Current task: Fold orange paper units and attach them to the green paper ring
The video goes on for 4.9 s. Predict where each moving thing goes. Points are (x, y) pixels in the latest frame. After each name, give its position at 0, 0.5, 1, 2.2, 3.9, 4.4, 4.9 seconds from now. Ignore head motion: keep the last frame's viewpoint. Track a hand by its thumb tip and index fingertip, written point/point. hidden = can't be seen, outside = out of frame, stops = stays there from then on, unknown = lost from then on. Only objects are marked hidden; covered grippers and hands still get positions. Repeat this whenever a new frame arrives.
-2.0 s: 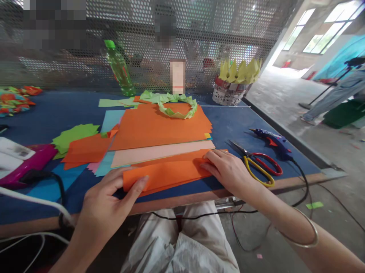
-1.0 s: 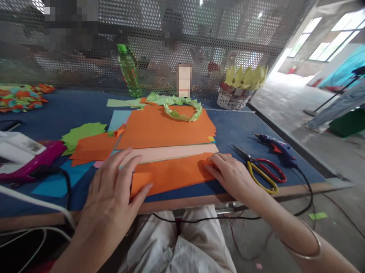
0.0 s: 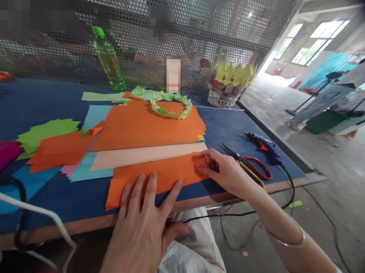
creased orange paper sheet: (161, 174) (161, 175) (173, 172) (175, 173) (169, 173) (169, 174) (172, 175)
left hand: (181, 220)/(180, 182) (184, 219)/(181, 181) (181, 217)/(177, 183) (168, 221)/(167, 187) (176, 227)/(169, 188) unknown
right hand: (201, 169)/(199, 160) (205, 168)/(200, 150) (185, 211)/(177, 189) (183, 211)/(179, 187) (179, 213)/(178, 185) (200, 206)/(203, 180) (203, 203)/(203, 181)

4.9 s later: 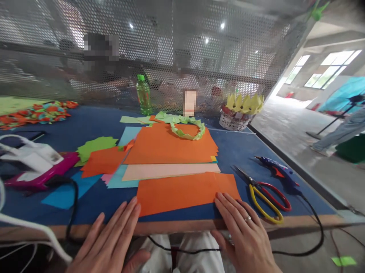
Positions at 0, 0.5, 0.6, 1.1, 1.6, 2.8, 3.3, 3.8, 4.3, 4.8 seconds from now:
creased orange paper sheet: (187, 192) (183, 193) (182, 194) (174, 197) (224, 131) (274, 156) (245, 163) (220, 170) (205, 158) (211, 152)
long orange paper strip: hidden hidden hidden hidden (191, 194) (164, 161) stops
small orange paper piece: hidden hidden hidden hidden hidden (225, 187) (189, 184) (108, 158) (102, 161) (102, 161)
left hand: (146, 249)/(142, 212) (146, 239)/(143, 207) (142, 235)/(139, 205) (127, 226)/(121, 194) (160, 194)/(161, 174) (217, 189)/(216, 173) (175, 181)/(165, 188) (94, 160)/(94, 151) (202, 173)/(204, 162) (223, 170)/(216, 157)
right hand: (216, 225)/(216, 202) (217, 200)/(207, 191) (204, 197)/(198, 183) (204, 193)/(202, 193) (246, 151)/(244, 148) (292, 177)/(287, 169) unknown

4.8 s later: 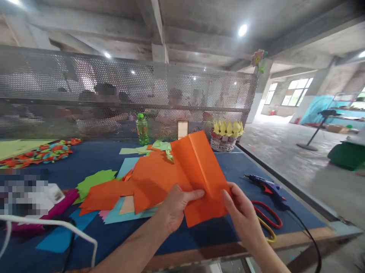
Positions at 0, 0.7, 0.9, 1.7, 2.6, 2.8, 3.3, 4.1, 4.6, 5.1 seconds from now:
creased orange paper sheet: (200, 176) (154, 164) (154, 158) (145, 147) (156, 154) (155, 154) (155, 153) (157, 157) stops
scissors with yellow and red handles: (263, 218) (249, 209) (230, 206) (183, 185) stops
left hand: (208, 191)/(205, 180) (165, 174)/(165, 165) (164, 162)/(164, 155) (155, 153)/(156, 150) (166, 160)/(166, 154) (166, 159)/(165, 153) (168, 160)/(166, 155) (169, 162)/(168, 157) stops
right hand: (223, 193)/(220, 188) (252, 218)/(250, 201) (229, 214)/(224, 194) (188, 174)/(174, 186) (188, 181)/(188, 195) (187, 184)/(186, 194) (185, 185)/(181, 186) (185, 187)/(181, 184) (184, 187)/(182, 189) (184, 188)/(184, 191)

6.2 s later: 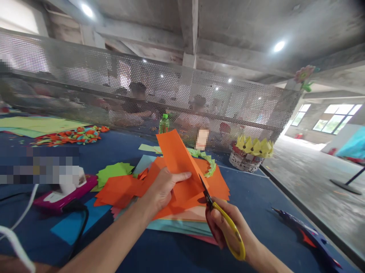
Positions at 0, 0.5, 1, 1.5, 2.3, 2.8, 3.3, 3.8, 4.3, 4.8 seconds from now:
creased orange paper sheet: (181, 165) (182, 164) (182, 164) (181, 163) (185, 169) (186, 170) (187, 169) (186, 169) (191, 173) (193, 176)
left hand: (195, 173)/(192, 167) (196, 173)/(193, 167) (196, 174)/(193, 168) (196, 172)/(193, 166) (203, 178)/(199, 171) (204, 180)/(200, 172) (203, 180)/(200, 171) (202, 179)/(199, 169) (208, 185)/(203, 176) (208, 187)/(205, 178)
right hand: (212, 208)/(214, 228) (212, 208)/(212, 227) (211, 209)/(207, 221) (209, 208)/(204, 216) (214, 214)/(211, 220) (214, 212)/(211, 224) (212, 212)/(205, 214) (213, 214)/(210, 220) (215, 210)/(210, 220) (211, 209)/(214, 218)

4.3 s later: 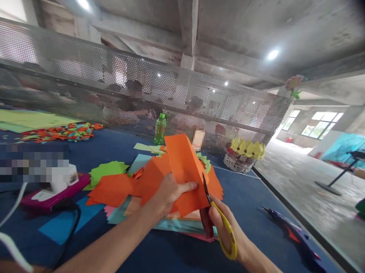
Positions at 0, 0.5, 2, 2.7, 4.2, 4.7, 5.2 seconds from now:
left hand: (203, 184)/(198, 175) (204, 185)/(200, 177) (204, 189)/(202, 178) (197, 176)/(196, 172) stops
right hand: (209, 208)/(204, 218) (206, 207)/(208, 216) (209, 207)/(208, 214) (209, 206)/(211, 218) stops

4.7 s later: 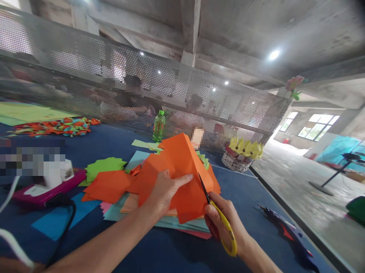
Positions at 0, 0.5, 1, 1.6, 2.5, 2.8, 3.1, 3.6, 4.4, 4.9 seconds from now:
creased orange paper sheet: (188, 176) (188, 176) (191, 181) (193, 184) (192, 182) (192, 182) (189, 184) (188, 187) (191, 197) (190, 198)
left hand: (197, 175)/(192, 169) (196, 175)/(192, 170) (199, 178)/(195, 172) (201, 181)/(197, 177) (202, 182)/(198, 177) (201, 182)/(198, 177) (189, 164)/(189, 163) (193, 171)/(189, 169) (198, 177)/(195, 176) (198, 177)/(195, 178)
right hand: (205, 206)/(208, 216) (205, 206)/(209, 217) (206, 209)/(208, 213) (206, 207)/(206, 209) (206, 207)/(208, 215) (205, 206)/(211, 215) (205, 209)/(210, 217) (205, 214)/(208, 220) (207, 213)/(205, 216) (206, 211)/(208, 218)

